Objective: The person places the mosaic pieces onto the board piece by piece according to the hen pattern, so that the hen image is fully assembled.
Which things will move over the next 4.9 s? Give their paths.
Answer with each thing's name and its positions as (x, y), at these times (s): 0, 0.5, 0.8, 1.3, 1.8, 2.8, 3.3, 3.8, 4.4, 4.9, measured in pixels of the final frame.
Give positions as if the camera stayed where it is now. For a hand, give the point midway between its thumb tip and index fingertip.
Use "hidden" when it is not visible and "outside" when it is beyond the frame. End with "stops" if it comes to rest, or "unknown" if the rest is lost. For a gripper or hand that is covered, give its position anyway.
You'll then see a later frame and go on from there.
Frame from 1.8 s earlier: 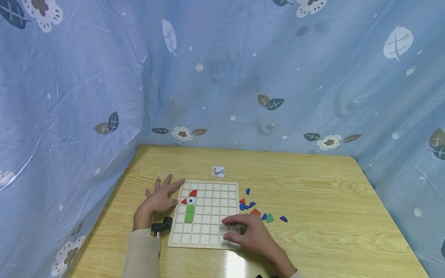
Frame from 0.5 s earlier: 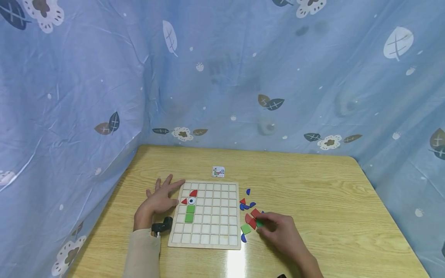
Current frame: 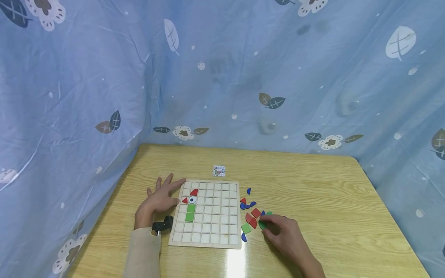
dark green quarter-circle piece: (262, 225) (258, 224) (244, 223) (214, 224) (191, 225) stops
light green square piece: (246, 228) (246, 228) (246, 228) (246, 228) (246, 228) (246, 228) (246, 228) (246, 228) (246, 229) (261, 235)
right hand: (264, 227) (260, 226) (247, 225) (216, 225) (190, 226) (186, 231) (208, 234) (250, 234) (249, 237) (264, 243)

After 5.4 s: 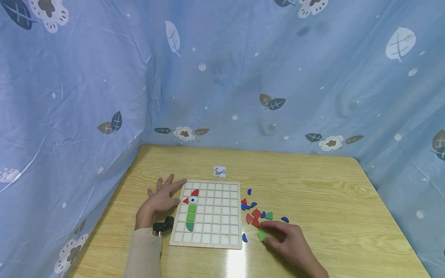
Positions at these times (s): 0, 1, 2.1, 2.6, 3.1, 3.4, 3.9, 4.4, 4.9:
light green square piece: (263, 235) (255, 234) (208, 226) (198, 227) stops
right hand: (264, 235) (259, 235) (210, 227) (198, 228) (197, 228) (198, 228) (224, 227) (260, 224) (267, 222)

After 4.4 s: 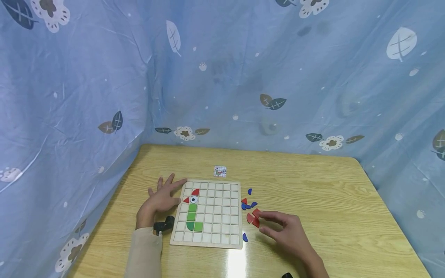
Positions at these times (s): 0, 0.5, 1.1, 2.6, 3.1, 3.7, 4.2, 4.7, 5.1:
dark green quarter-circle piece: (270, 216) (269, 216) (270, 226) (271, 233) (274, 241) (267, 236) (241, 229) (218, 227) (209, 227)
right hand: (260, 224) (268, 221) (270, 230) (268, 235) (272, 241) (265, 238) (241, 231) (215, 228) (206, 228)

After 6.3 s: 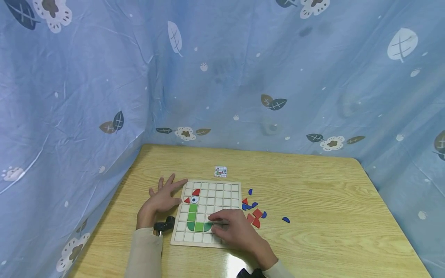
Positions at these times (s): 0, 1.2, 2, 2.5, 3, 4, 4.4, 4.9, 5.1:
red quarter-circle piece: (257, 223) (269, 231) (266, 231) (264, 235) (262, 235) (226, 217) (207, 216) (201, 215) (201, 215)
right hand: (212, 227) (268, 244) (264, 232) (262, 236) (260, 238) (227, 219) (205, 217) (197, 218) (197, 217)

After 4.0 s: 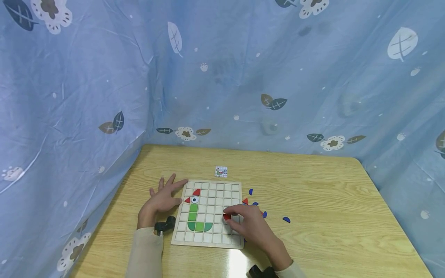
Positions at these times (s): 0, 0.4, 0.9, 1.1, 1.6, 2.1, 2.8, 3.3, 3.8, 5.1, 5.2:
red quarter-circle piece: (227, 217) (208, 216) (201, 215) stops
red square piece: (258, 213) (258, 213) (258, 213) (258, 213) (258, 213) (258, 215) (258, 217) (263, 227) (263, 227) (227, 216) (224, 216)
right hand: (227, 219) (205, 217) (197, 217) (197, 217) (207, 219) (233, 226) (257, 228) (267, 231) (264, 230) (230, 216) (227, 216)

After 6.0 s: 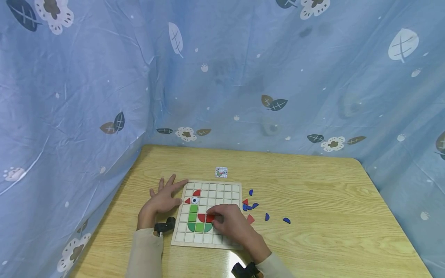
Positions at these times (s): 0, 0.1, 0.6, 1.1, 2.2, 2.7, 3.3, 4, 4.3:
red quarter-circle piece: (251, 219) (251, 219) (251, 219) (251, 219) (262, 229) (259, 229) (259, 230) (247, 225) (235, 221)
right hand: (210, 219) (210, 220) (213, 218) (234, 222) (266, 237) (258, 232) (259, 232) (246, 226) (234, 222)

